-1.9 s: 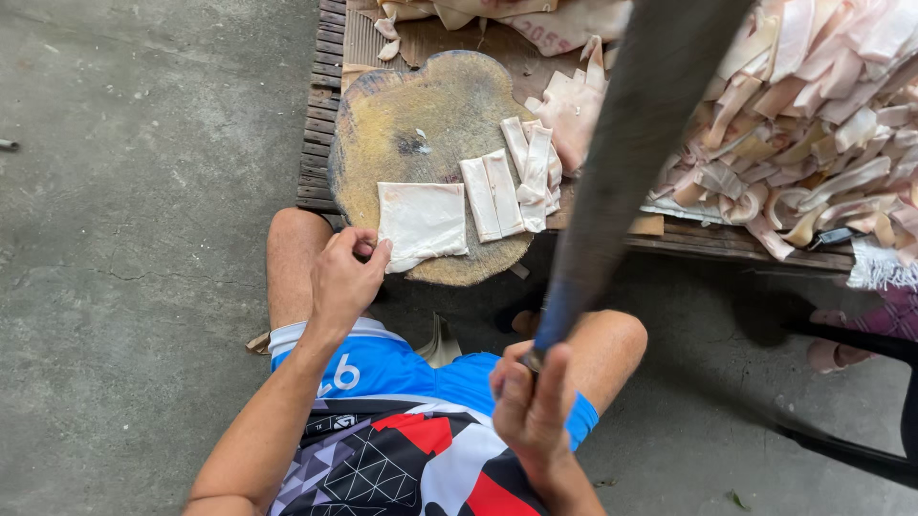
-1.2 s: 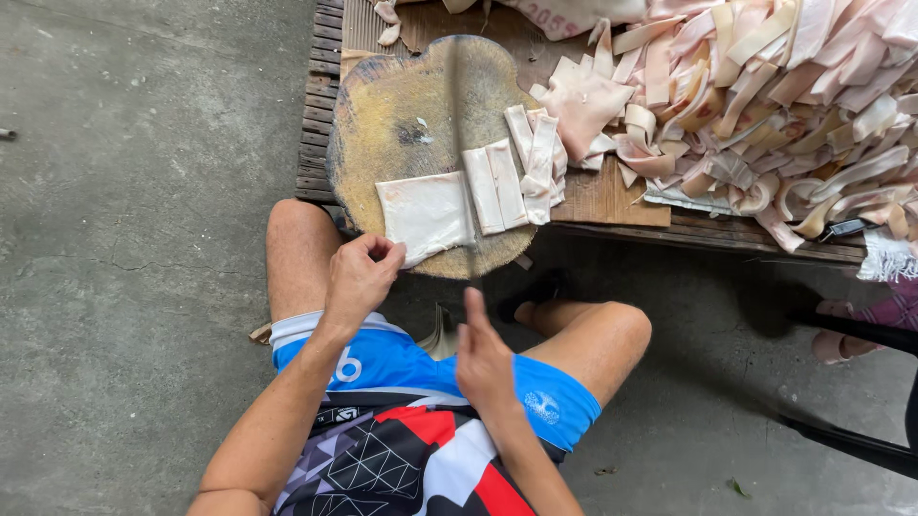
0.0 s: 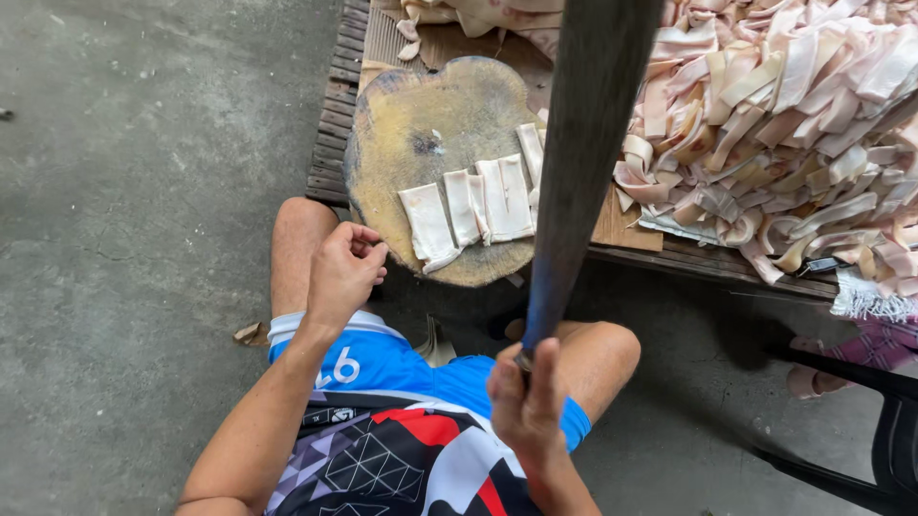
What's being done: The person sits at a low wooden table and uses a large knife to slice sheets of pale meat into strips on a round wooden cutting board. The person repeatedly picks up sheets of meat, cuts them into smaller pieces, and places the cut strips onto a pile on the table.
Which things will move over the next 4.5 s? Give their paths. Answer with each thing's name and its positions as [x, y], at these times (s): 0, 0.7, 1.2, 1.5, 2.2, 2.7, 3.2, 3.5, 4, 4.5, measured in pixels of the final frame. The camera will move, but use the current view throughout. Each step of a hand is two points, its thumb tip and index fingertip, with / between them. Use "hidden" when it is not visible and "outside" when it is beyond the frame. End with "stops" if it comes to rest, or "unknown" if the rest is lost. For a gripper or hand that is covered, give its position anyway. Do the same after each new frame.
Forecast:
large knife: [579, 193] [651, 269] [632, 259] [607, 253] [538, 233] [488, 258] [504, 233] [515, 238] [544, 235] [533, 212]
bunch of white meat strips: [495, 196] [544, 238] [535, 229] [515, 233] [537, 209] [852, 126] hidden hidden hidden hidden
notched pale sheet of meat: [592, 144] [592, 144] [592, 144] [592, 144] [592, 144] [592, 144] [555, 161] [585, 92] [472, 223] [427, 220]
left hand: [384, 243]/[379, 239] [564, 235]/[576, 220] [502, 261]/[524, 215] [405, 267]/[498, 239] [451, 221]/[464, 203] [819, 106]/[779, 108] [563, 172]/[553, 145] [570, 107]/[567, 96] [393, 227]/[379, 208] [365, 214]/[362, 188]
right hand: [500, 359]/[543, 330] [589, 354]/[630, 327] [579, 339]/[617, 314] [563, 331]/[599, 304] [521, 317]/[542, 280] [488, 323]/[492, 275] [507, 304]/[509, 261] [518, 312]/[523, 267] [543, 316]/[553, 282] [529, 327]/[546, 288]

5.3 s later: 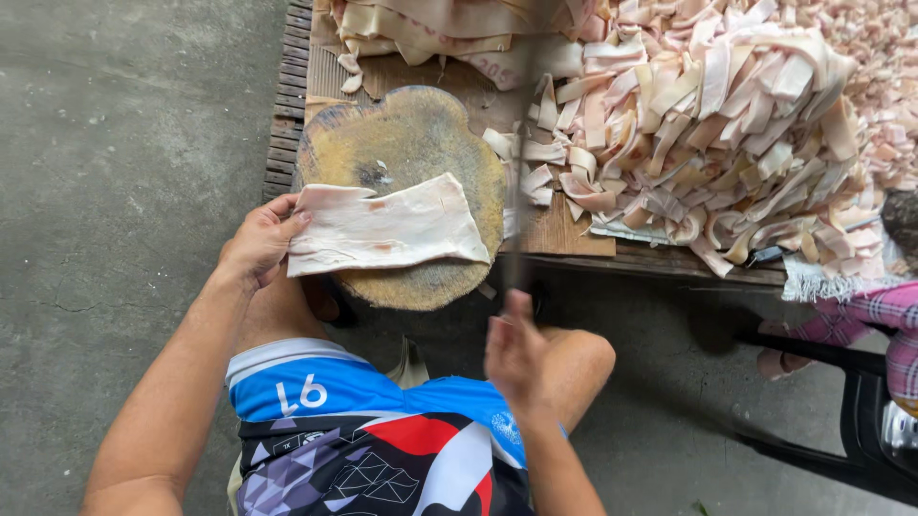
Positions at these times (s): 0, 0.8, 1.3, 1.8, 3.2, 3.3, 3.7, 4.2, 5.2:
large knife: [519, 186] [474, 252] [454, 219] [582, 189] [421, 216] [401, 226] [464, 223] [505, 180] [388, 220]
notched pale sheet of meat: [387, 226] [366, 227] [381, 230] [373, 226] [372, 241] [359, 237] [368, 233] [383, 228] [375, 229]
left hand: [308, 212]/[318, 201] [299, 200]/[306, 193] [306, 218]/[312, 210] [302, 218]/[307, 211] [319, 230]/[320, 220] [317, 226]/[319, 214] [354, 241]/[347, 220] [365, 239]/[370, 237] [361, 250]/[363, 256]
right hand: [496, 320]/[518, 291] [500, 345]/[506, 304] [467, 315]/[480, 278] [493, 336]/[531, 316] [423, 335]/[433, 296] [417, 343]/[426, 302] [472, 310]/[487, 272] [482, 365]/[516, 326] [410, 338]/[416, 295]

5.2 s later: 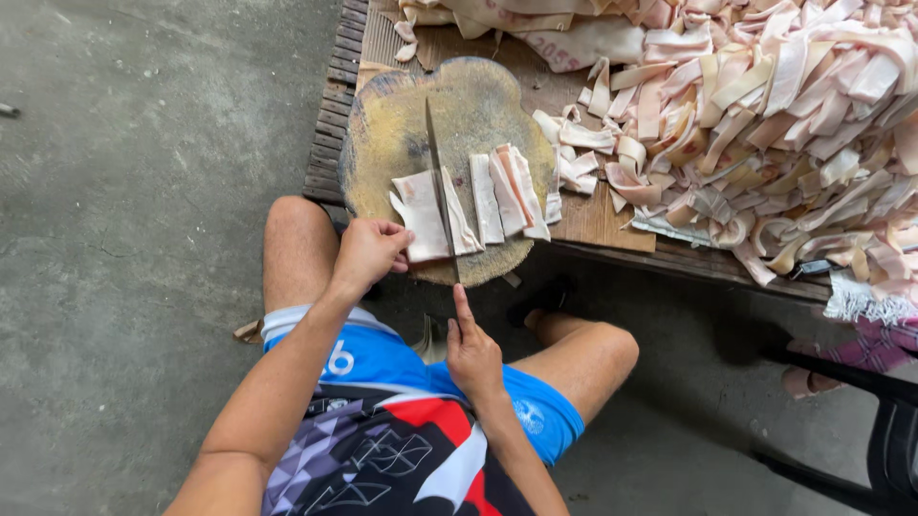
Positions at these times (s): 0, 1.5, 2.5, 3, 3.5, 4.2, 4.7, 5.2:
large knife: [443, 208] [677, 273] [698, 287] [582, 255] [603, 231] [601, 272] [685, 276] [531, 192]
bunch of pale pink meat strips: [508, 195] [627, 205] outside hidden hidden hidden hidden hidden
long pink sheet of meat: hidden hidden outside outside outside [662, 214] [562, 186] [466, 198]
left hand: [411, 235]/[411, 242] [517, 220]/[545, 213] [846, 99]/[839, 100] outside outside [661, 177]/[678, 182] [489, 145]/[504, 146] [283, 189]/[336, 194]
right hand: [454, 326]/[465, 284] [602, 358]/[617, 321] [608, 358]/[624, 322] [562, 329]/[559, 296] [572, 308]/[567, 280] [580, 332]/[582, 315] [629, 356]/[638, 334] [532, 317]/[548, 279]

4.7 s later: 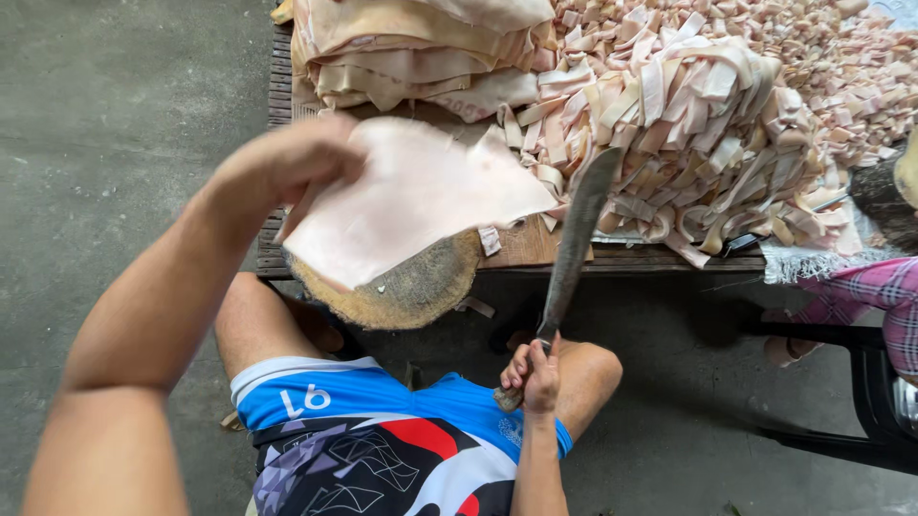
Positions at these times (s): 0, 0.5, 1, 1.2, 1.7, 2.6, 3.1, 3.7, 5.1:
large knife: [571, 258] [422, 207] [628, 198] [397, 238] [429, 207] [365, 233] [420, 188] [397, 224] [374, 221]
long pink sheet of meat: [409, 193] [354, 222] [322, 252] [312, 250] [290, 256] [281, 263] [296, 263] [288, 266] [306, 258]
left hand: [347, 169]/[364, 169] [177, 241]/[237, 238] [244, 283]/[242, 272] [235, 284]/[229, 263] [232, 283]/[231, 268] [232, 283]/[231, 263] [253, 282]/[253, 265] [251, 277]/[255, 262] [286, 265]/[286, 249]
right hand: [538, 340]/[544, 319] [444, 321]/[452, 283] [516, 350]/[583, 325] [425, 335]/[427, 297] [445, 343]/[458, 303] [398, 340]/[399, 303] [433, 349]/[449, 300] [426, 323]/[429, 287] [392, 339]/[396, 306]

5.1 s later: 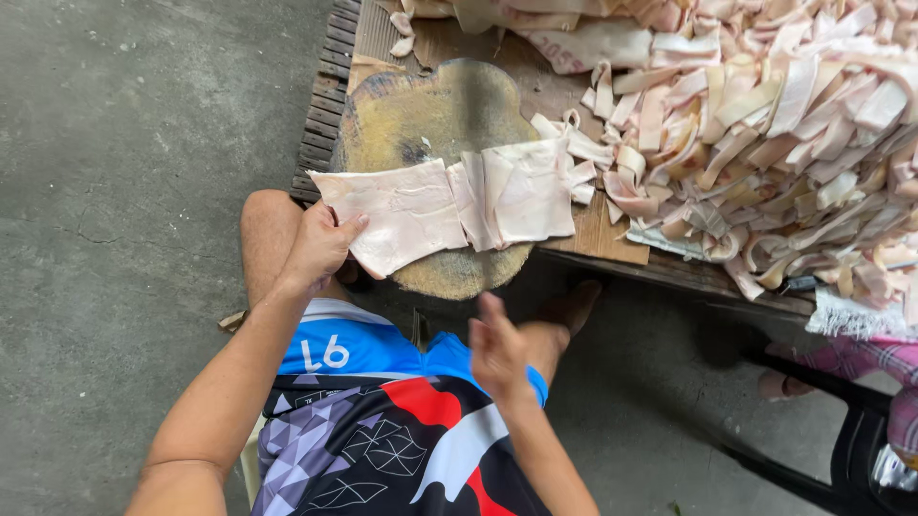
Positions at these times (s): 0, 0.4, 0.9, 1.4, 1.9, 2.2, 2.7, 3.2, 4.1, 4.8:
large knife: [479, 193] [505, 194] [431, 208] [673, 201] [438, 199] [629, 181] [411, 205] [426, 240] [415, 211] [431, 229]
long pink sheet of meat: [392, 215] [396, 219] [395, 220] [414, 210] [399, 206] [396, 207] [401, 225] [403, 219] hidden hidden
left hand: [367, 217]/[368, 199] [379, 216]/[382, 205] [367, 209]/[370, 199] [378, 200]/[381, 182] [374, 188]/[366, 177] [341, 197]/[345, 192] [388, 186]/[379, 169] [379, 162]/[368, 160] [373, 245]/[380, 233] [451, 333]/[456, 324]
right hand: [473, 321]/[487, 291] [500, 328]/[520, 286] [452, 313]/[458, 277] [516, 387]/[552, 351] [458, 320]/[470, 276] [525, 389]/[568, 368] [432, 319]/[442, 279] [458, 364]/[467, 323] [456, 351]/[463, 311] [459, 357]/[471, 305]

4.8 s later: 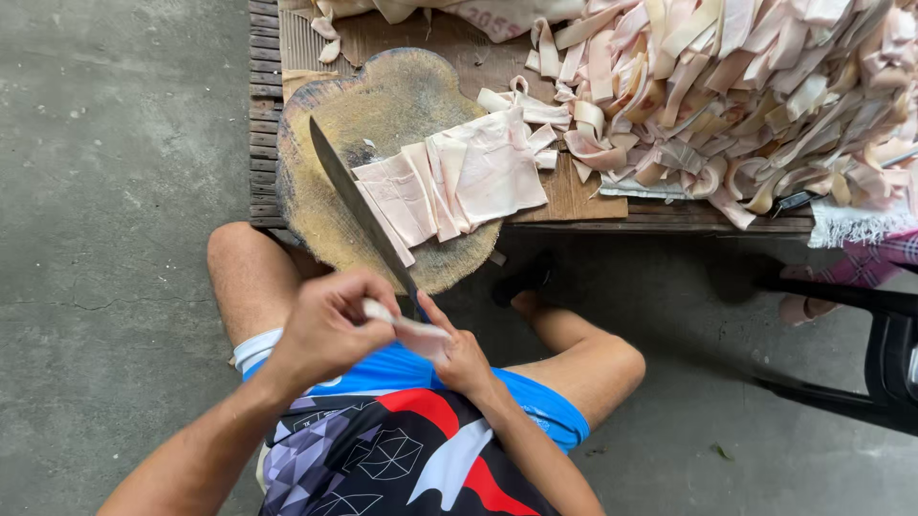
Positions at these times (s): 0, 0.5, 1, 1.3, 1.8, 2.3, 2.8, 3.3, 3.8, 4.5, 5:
large knife: [370, 226] [546, 214] [572, 224] [562, 221] [508, 241] [430, 247] [385, 193] [437, 237] [486, 234] [400, 208] [639, 156]
bunch of pink meat strips: [409, 198] [401, 219] [424, 212] [409, 211] [838, 84] hidden hidden hidden hidden hidden hidden
square pink piece of meat: [489, 166] [489, 166] [489, 166] [489, 166] [489, 166] [489, 166] [489, 166] [489, 166] [424, 203] [393, 229] [388, 227]
left hand: [389, 326]/[392, 316] [357, 259]/[465, 226] [397, 230]/[446, 197] [411, 206]/[412, 196] [916, 35]/[888, 6] [541, 203]/[551, 202] [496, 182]/[530, 138] [562, 185]/[569, 173] [397, 207]/[384, 169] [327, 224]/[330, 198] [309, 212]/[319, 203]
right hand: [427, 347]/[424, 293] [524, 318]/[529, 269] [536, 319]/[544, 272] [528, 314]/[535, 266] [493, 305]/[494, 257] [451, 323]/[438, 273] [442, 325]/[435, 274] [455, 322]/[452, 273] [500, 296]/[498, 269] [435, 324]/[439, 283] [534, 361]/[576, 338]

